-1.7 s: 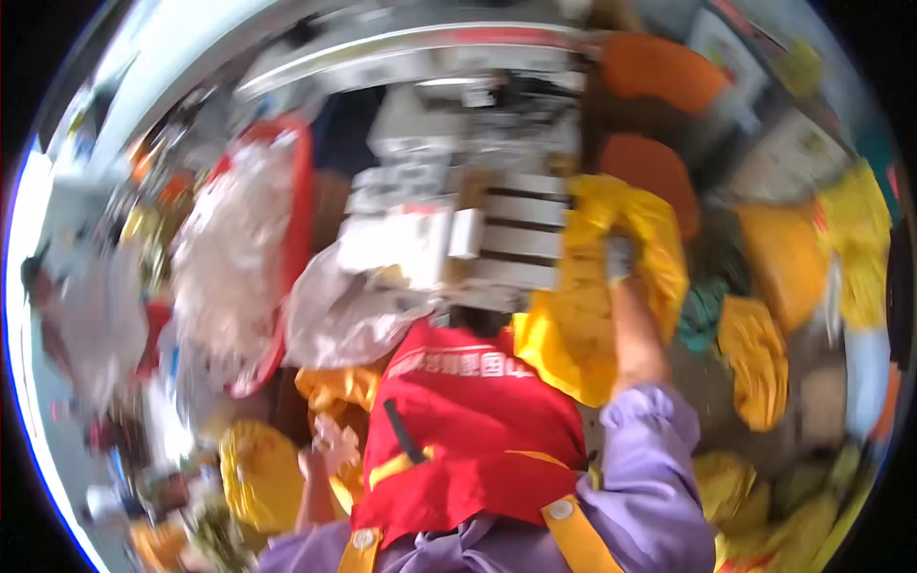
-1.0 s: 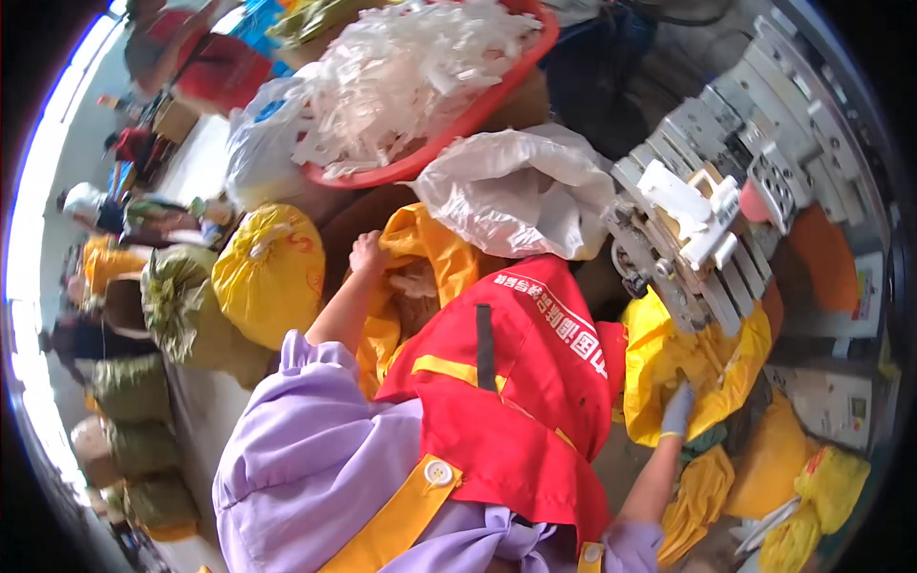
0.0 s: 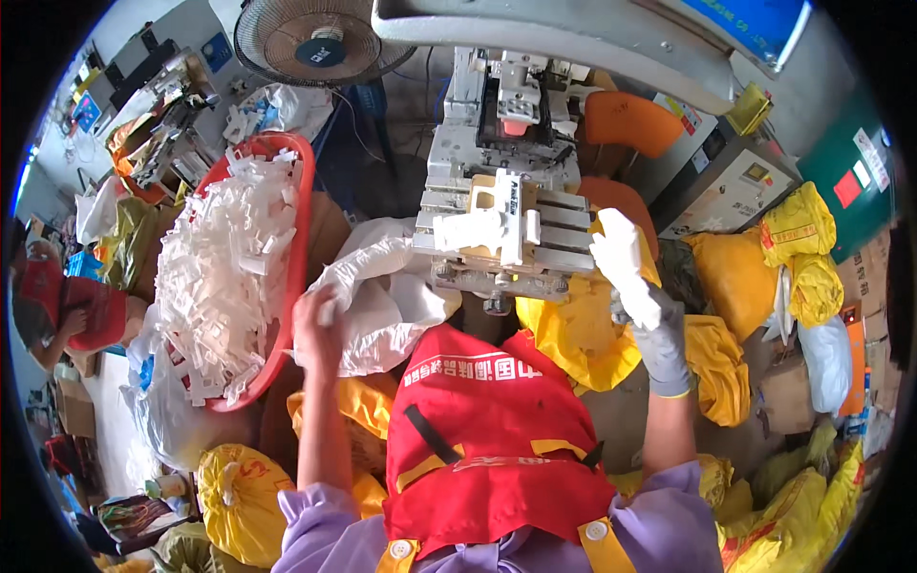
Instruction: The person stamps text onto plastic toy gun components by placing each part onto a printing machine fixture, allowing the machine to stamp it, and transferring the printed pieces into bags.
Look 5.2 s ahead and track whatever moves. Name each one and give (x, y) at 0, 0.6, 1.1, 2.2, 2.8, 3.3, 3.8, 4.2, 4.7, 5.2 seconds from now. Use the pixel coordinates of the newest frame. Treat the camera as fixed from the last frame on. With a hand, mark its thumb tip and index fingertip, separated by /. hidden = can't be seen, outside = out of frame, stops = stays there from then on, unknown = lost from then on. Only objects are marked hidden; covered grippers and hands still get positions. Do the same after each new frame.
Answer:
white plastic toy gun part: (487, 225) (490, 218) (316, 354) hidden hidden hidden hidden hidden hidden hidden
white plastic toy gun part: (625, 266) (552, 423) (487, 230) (482, 223) (482, 223) (482, 223) (469, 197) (321, 344) (316, 444) (344, 429)
white plastic toy gun part: hidden hidden hidden hidden (598, 337) (545, 369) (575, 260) (481, 231) (477, 223) (477, 223)
left hand: (328, 308)/(323, 292) (455, 205)/(449, 205) (282, 370)/(289, 364) (341, 434)/(340, 434) (456, 378)/(460, 366) (515, 382)/(511, 352) (430, 196)/(424, 196) (294, 353)/(298, 350) (310, 427)/(316, 432) (324, 422)/(335, 427)
right hand: (643, 320)/(624, 285) (587, 438)/(569, 415) (529, 242)/(513, 213) (597, 321)/(598, 317) (608, 364)/(622, 359) (573, 396)/(574, 363) (604, 292)/(608, 258) (528, 235)/(508, 210) (563, 345)/(564, 330) (612, 320)/(613, 309)

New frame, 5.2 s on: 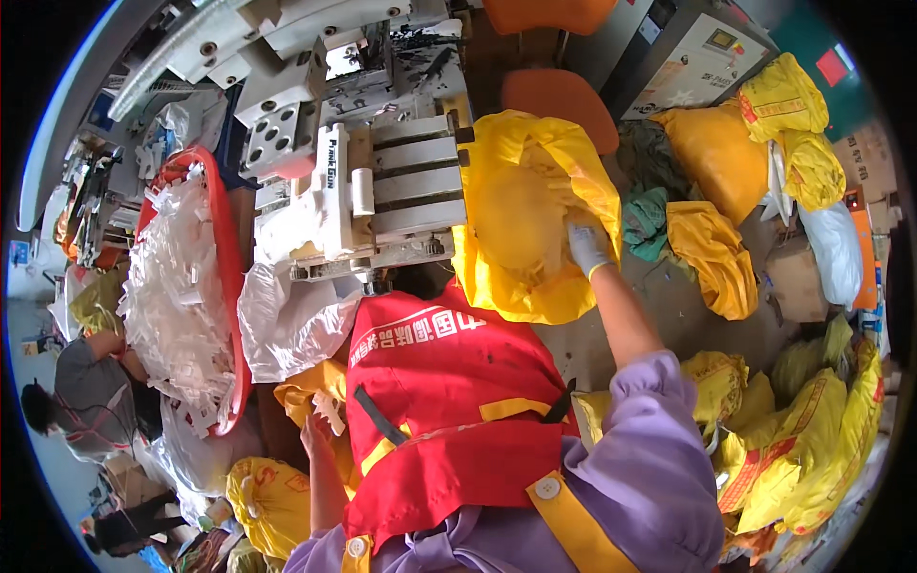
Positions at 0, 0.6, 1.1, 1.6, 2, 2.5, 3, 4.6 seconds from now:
white plastic toy gun part: (315, 205) (315, 205) (315, 205) (202, 269) (289, 425) hidden hidden hidden
white plastic toy gun part: hidden hidden (554, 224) (317, 215) (311, 213) (311, 213) (311, 213) (271, 395)
white plastic toy gun part: hidden hidden hidden hidden hidden hidden (545, 225) (298, 219)
left hand: (306, 413)/(318, 413) (304, 389)/(316, 386) (263, 294)/(251, 276) (184, 297)/(190, 292) (278, 437)/(288, 439) (295, 411)/(304, 412) (351, 381)/(351, 367) (250, 411)/(262, 407)
right hand: (575, 232)/(574, 218) (546, 237)/(553, 248) (571, 219)/(568, 219) (394, 206)/(361, 165) (437, 183)/(417, 149) (542, 243)/(547, 244) (565, 238)/(563, 231) (390, 190)/(365, 165)

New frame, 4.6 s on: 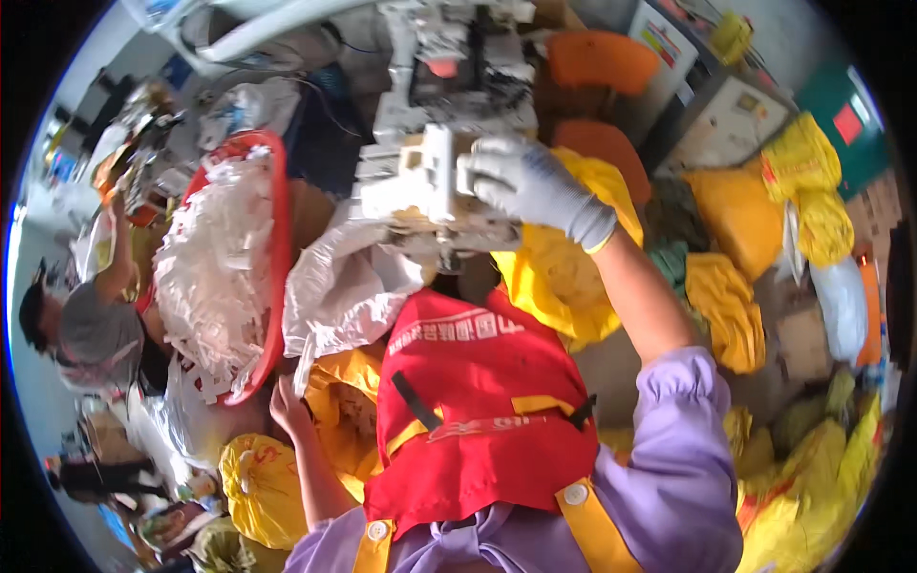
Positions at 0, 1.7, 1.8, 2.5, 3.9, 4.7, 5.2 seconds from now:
white plastic toy gun part: (418, 183) (419, 188) (419, 188) (419, 188) (317, 297) hidden hidden
white plastic toy gun part: hidden (558, 280) (545, 298) (461, 361) (426, 184) stops
left hand: (279, 377)/(291, 377) (379, 217)/(375, 199) (389, 209)/(385, 189) (448, 354)/(441, 334) (326, 319)/(314, 302) (360, 374)/(355, 359) (497, 317)/(500, 311)
right hand: (485, 184)/(468, 162) (590, 250)/(587, 240) (570, 255)/(567, 243) (488, 388)/(479, 374) (549, 339)/(545, 326) (546, 271)/(550, 274) (582, 285)/(574, 278)

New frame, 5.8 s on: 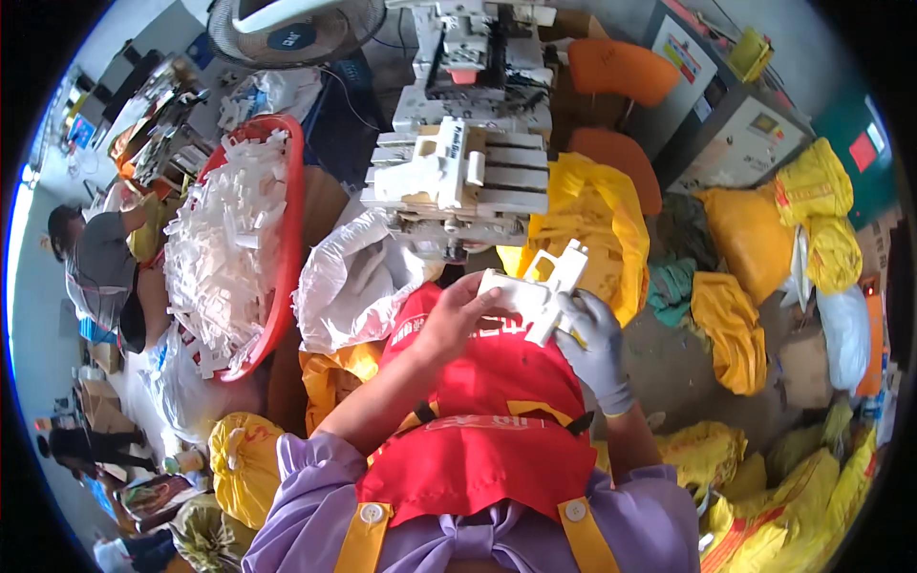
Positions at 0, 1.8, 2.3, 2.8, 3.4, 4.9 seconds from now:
white plastic toy gun part: (539, 295) (428, 168) (428, 168) (431, 161) (293, 321) hidden
white plastic toy gun part: hidden hidden hidden (615, 237) (448, 176) (425, 194)
left hand: (493, 289)/(493, 276) (330, 396)/(329, 398) (345, 348)/(343, 346) (409, 173)/(405, 157) (274, 337)/(280, 338) (320, 270)/(321, 261)
right hand: (562, 330)/(566, 295) (600, 256)/(600, 260) (589, 287)/(594, 285) (645, 246)/(649, 234) (477, 183)/(458, 161) (607, 273)/(602, 268)

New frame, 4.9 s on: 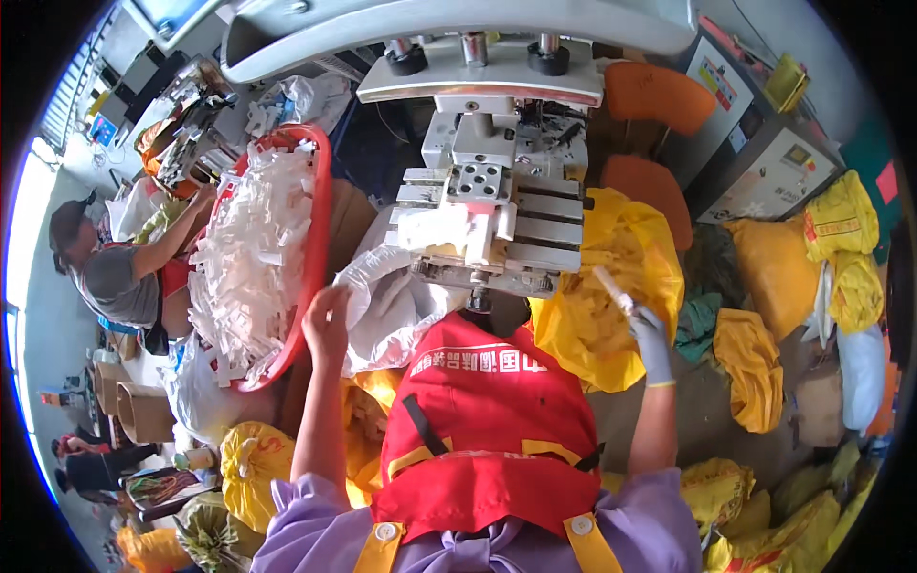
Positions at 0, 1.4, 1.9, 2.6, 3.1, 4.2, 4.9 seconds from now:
white plastic toy gun part: (456, 229) (364, 402) hidden hidden hidden hidden hidden
white plastic toy gun part: (616, 292) (452, 217) (452, 217) (452, 217) (452, 217) (342, 193) (360, 409)
white plastic toy gun part: hidden hidden hidden hidden hidden (476, 197) (454, 220)
left hand: (345, 300)/(346, 290) (333, 405)/(331, 409) (329, 420)/(330, 427) (350, 396)/(349, 399) (347, 401)/(346, 401) (308, 212)/(314, 208) (326, 409)/(335, 418)
right hand: (633, 317)/(628, 311) (511, 311)/(508, 283) (590, 254)/(596, 255) (617, 354)/(615, 339) (598, 317)/(597, 298) (532, 235)/(515, 200) (633, 289)/(629, 288)

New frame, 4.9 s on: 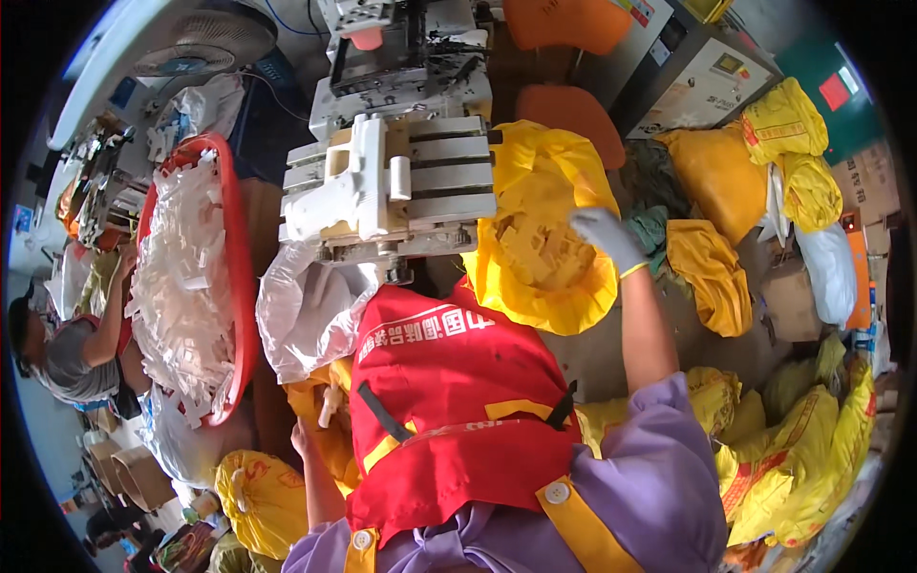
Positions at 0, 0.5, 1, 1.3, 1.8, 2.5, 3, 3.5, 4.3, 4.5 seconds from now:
white plastic toy gun part: (348, 191) (348, 191) (348, 191) (348, 191) (349, 171) (306, 410) hidden hidden hidden hidden
white plastic toy gun part: hidden hidden (552, 242) (540, 282) (507, 355) (344, 192) stops
left hand: (296, 417)/(308, 423) (307, 426)/(306, 434) (264, 308)/(263, 300) (272, 226)/(268, 213) (310, 167)/(304, 179) (289, 426)/(298, 428) (318, 409)/(320, 415) (319, 411)/(319, 418) (315, 371)/(317, 367) (286, 336)/(288, 330)
right hand: (569, 218)/(566, 217) (507, 231)/(513, 227) (567, 227)/(569, 221) (577, 275)/(567, 280) (541, 364)/(537, 341) (446, 173)/(425, 142) (523, 210)/(525, 206) (515, 169)/(524, 169) (551, 272)/(559, 267) (564, 283)/(566, 277)

